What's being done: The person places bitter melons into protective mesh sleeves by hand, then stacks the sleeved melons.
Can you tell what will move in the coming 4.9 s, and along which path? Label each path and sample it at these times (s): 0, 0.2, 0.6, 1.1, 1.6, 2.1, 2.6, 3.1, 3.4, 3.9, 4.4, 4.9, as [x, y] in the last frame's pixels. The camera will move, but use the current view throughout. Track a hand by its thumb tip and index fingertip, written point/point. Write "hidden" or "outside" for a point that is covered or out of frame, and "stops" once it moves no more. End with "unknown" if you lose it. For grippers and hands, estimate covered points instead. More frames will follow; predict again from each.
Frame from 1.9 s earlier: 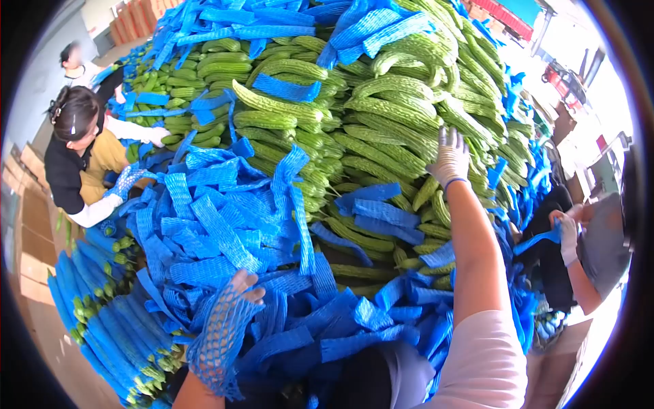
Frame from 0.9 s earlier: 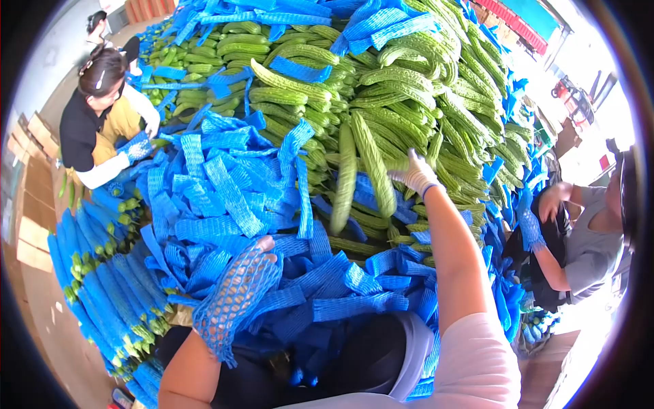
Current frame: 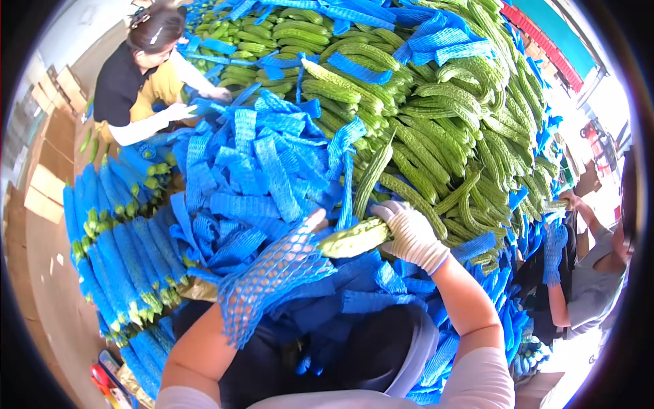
green bitter melon: [357, 238] [359, 234] [292, 229] [318, 287] [337, 295] [334, 301] [319, 338] [315, 311] [334, 290] [319, 317] [301, 338] [301, 355]
blue mesh sleeve: [271, 278] [280, 300] [257, 318] [332, 273] [340, 308] [341, 313] [320, 340] [319, 321] [344, 317] [322, 322] [300, 348] [308, 348]
left hand: [315, 228]/[321, 226] [339, 278]/[332, 258] [290, 260]/[286, 231] [287, 339]/[307, 313] [302, 311]/[307, 290] [315, 303]/[315, 299] [239, 273]/[235, 271] [277, 276]/[294, 261] [315, 312]/[306, 270] [230, 257]/[232, 239] [303, 281]/[322, 268] [314, 297]/[339, 315]
right hand: [382, 241]/[376, 210] [373, 245]/[361, 212] [285, 315]/[288, 305] [363, 210]/[367, 214] [350, 303]/[333, 278] [339, 328]/[332, 280] [354, 345]/[306, 309] [335, 340]/[319, 280] [383, 307]/[320, 304] [371, 342]/[307, 321] [330, 313]/[338, 288] [374, 294]/[361, 275]

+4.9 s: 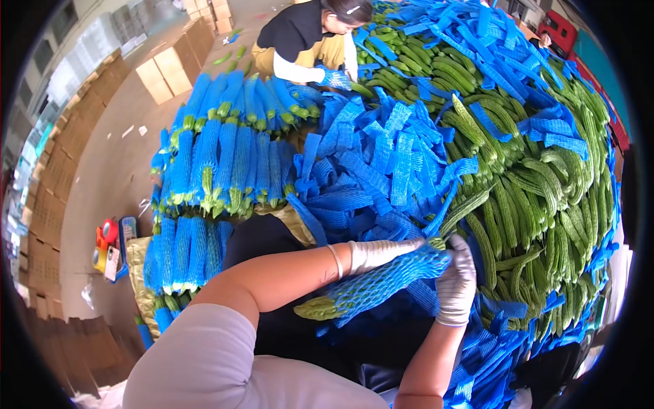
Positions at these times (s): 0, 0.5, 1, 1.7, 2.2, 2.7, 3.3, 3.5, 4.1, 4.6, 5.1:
green bitter melon: [376, 284] [173, 199] [229, 317] [217, 318] hidden hidden hidden hidden hidden hidden hidden
blue mesh sleeve: [386, 280] [173, 203] [231, 323] [217, 323] hidden hidden hidden hidden hidden hidden hidden
blue mesh sleeve: hidden hidden hidden [377, 254] [380, 217] [429, 223] [415, 251] [400, 246] [403, 250] [415, 237] [400, 233]
left hand: [423, 234]/[426, 263] [169, 160]/[184, 147] [237, 321]/[214, 307] [211, 300]/[185, 294] [278, 204]/[278, 170] [411, 241]/[411, 229] [411, 239]/[403, 247] [406, 237]/[398, 243] [396, 248]/[391, 245] [419, 280]/[435, 268] [389, 241]/[403, 229]
right hand: [461, 252]/[455, 239] [469, 246]/[463, 232] [409, 252]/[415, 243] [395, 264]/[405, 249] [400, 246]/[398, 243] [421, 255]/[427, 226] [428, 245]/[421, 227] [410, 257]/[414, 228] [415, 253]/[406, 237] [416, 244]/[419, 236] [405, 253]/[403, 246]

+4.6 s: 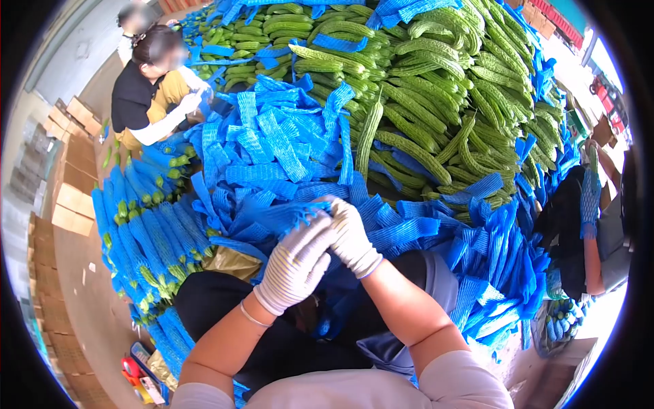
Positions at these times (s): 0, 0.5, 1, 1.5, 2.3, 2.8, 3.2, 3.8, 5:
green bitter melon: [368, 136] [368, 136] [368, 136] [375, 138] [321, 142] [320, 203] [330, 219] [236, 233] [225, 400]
blue mesh sleeve: [296, 215] [284, 220] [258, 219] [273, 252] [268, 256] [279, 281] [335, 209] [221, 226] [232, 403]
left hand: [326, 253]/[332, 233] [286, 231]/[290, 211] [279, 195]/[292, 168] [298, 212]/[280, 194] [309, 219]/[289, 185] [311, 263]/[310, 244] [295, 268]/[306, 243] [214, 235]/[232, 222] [232, 392]/[213, 399]
right hand: [309, 216]/[309, 207] [294, 238]/[289, 232] [270, 290]/[266, 287] [363, 177]/[369, 178] [298, 205]/[290, 196] [317, 208]/[323, 215] [384, 158]/[402, 152] [316, 221]/[300, 192] [319, 263]/[317, 250]

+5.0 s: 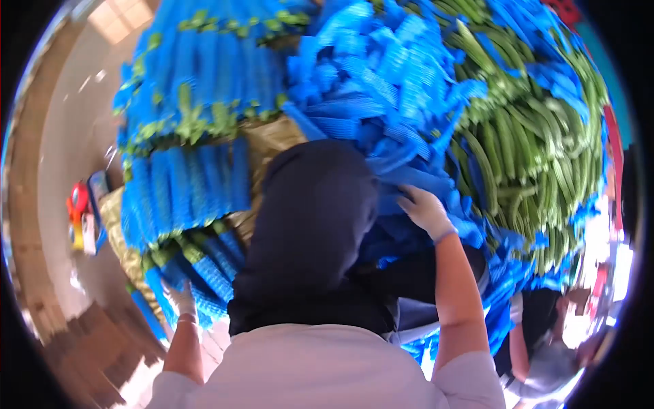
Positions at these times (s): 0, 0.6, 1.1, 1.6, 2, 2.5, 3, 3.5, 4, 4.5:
blue mesh sleeve: hidden [400, 150] [473, 150] [478, 144] [476, 151] [456, 163] [475, 156] [462, 141] [461, 127] [423, 135]
left hand: [187, 279]/[160, 278] [177, 226]/[160, 212] [478, 148]/[472, 142] [484, 157]/[486, 139] [477, 156]/[490, 141] [487, 181]/[504, 157] [463, 181]/[473, 163] [437, 144]/[436, 139] [466, 126]/[485, 121] [439, 137]/[464, 133]
right hand: [401, 200]/[401, 187] [416, 176]/[411, 154] [469, 165]/[468, 144] [465, 177]/[482, 142] [480, 166]/[464, 134] [425, 166]/[425, 154] [479, 159]/[483, 153] [470, 154]/[465, 148] [451, 174]/[438, 165] [487, 194]/[501, 191]

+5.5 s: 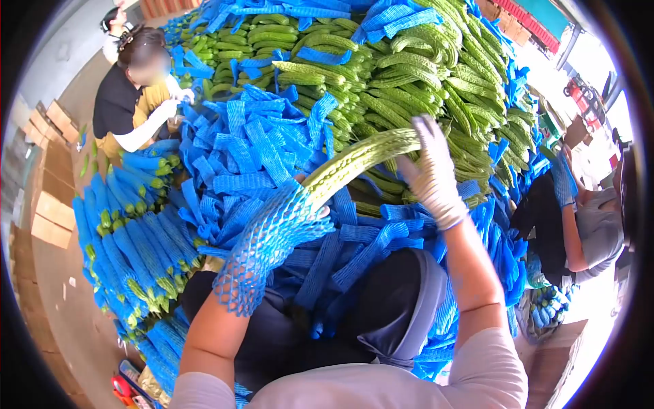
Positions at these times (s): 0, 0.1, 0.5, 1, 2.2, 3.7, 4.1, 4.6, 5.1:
curved green bitter melon: [356, 161] [343, 160] [286, 163] [310, 194] [289, 227] outside outside outside hidden
blue mesh sleeve: [268, 243] [270, 244] [255, 249] [315, 190] [295, 231] outside outside outside hidden
left hand: [300, 203]/[311, 184] [300, 198]/[310, 182] [271, 197]/[274, 184] [282, 233]/[287, 216] [248, 183]/[242, 176] outside outside outside [132, 361]/[121, 353]
right hand: [396, 165]/[411, 125] [362, 176]/[380, 134] [281, 216]/[287, 213] [335, 156]/[341, 156] [322, 234]/[292, 206] [327, 237]/[323, 228] [367, 217]/[364, 211] [361, 224]/[364, 220] [331, 246]/[332, 231]

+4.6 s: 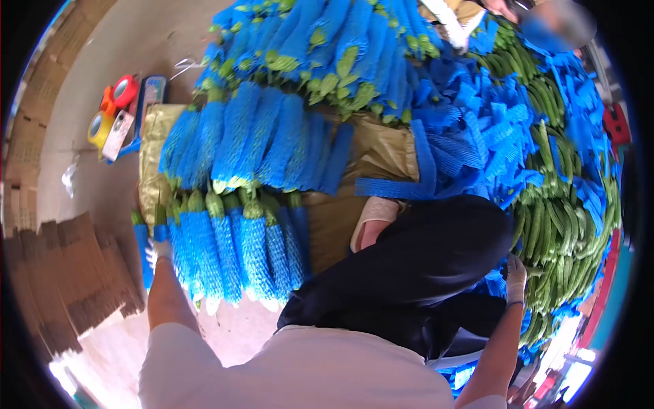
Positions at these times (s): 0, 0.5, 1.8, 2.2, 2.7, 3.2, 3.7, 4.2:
blue mesh sleeve: hidden [504, 244] [544, 239] [542, 218] [539, 249] [536, 231] [523, 206] [512, 182]
left hand: [166, 239]/[151, 236] [283, 83]/[278, 60] [541, 239]/[536, 239] [549, 228]/[548, 231] [531, 218]/[533, 218] [529, 224]/[536, 222] [531, 208]/[542, 201] [533, 186]/[526, 182]
right hand: [510, 256]/[506, 255] [502, 247]/[502, 240] [548, 245]/[540, 233] [526, 238]/[527, 233] [530, 229]/[528, 229] [525, 238]/[521, 239] [525, 235]/[519, 232] [444, 234]/[460, 228]

